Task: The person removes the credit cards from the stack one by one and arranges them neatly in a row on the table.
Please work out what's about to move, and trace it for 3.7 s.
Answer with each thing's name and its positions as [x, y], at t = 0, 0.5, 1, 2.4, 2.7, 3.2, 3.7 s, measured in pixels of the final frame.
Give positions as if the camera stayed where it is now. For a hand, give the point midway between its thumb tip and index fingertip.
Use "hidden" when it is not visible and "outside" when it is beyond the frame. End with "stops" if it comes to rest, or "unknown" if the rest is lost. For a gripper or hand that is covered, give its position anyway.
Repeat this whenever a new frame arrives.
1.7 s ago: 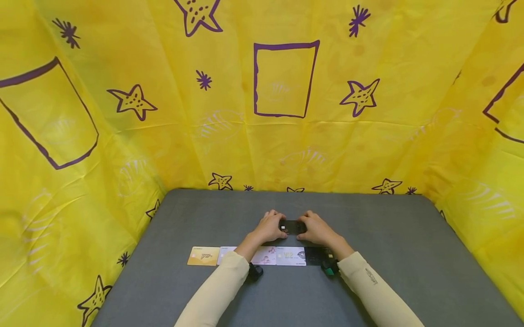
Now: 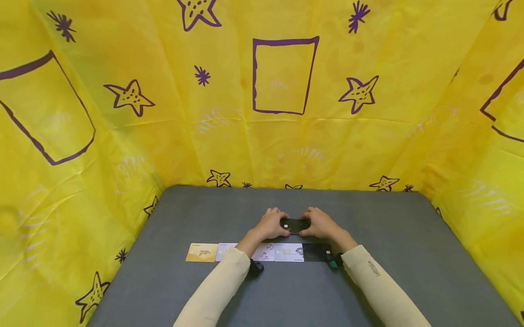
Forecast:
black credit card: [295, 225] [304, 225] [312, 230] [337, 245] [341, 247] [347, 252] [347, 253]
left hand: [288, 228] [296, 228] [304, 232] [328, 249] [331, 251] [336, 256] [335, 257]
right hand: [298, 229] [309, 229] [317, 234] [342, 249] [346, 251] [351, 257] [351, 258]

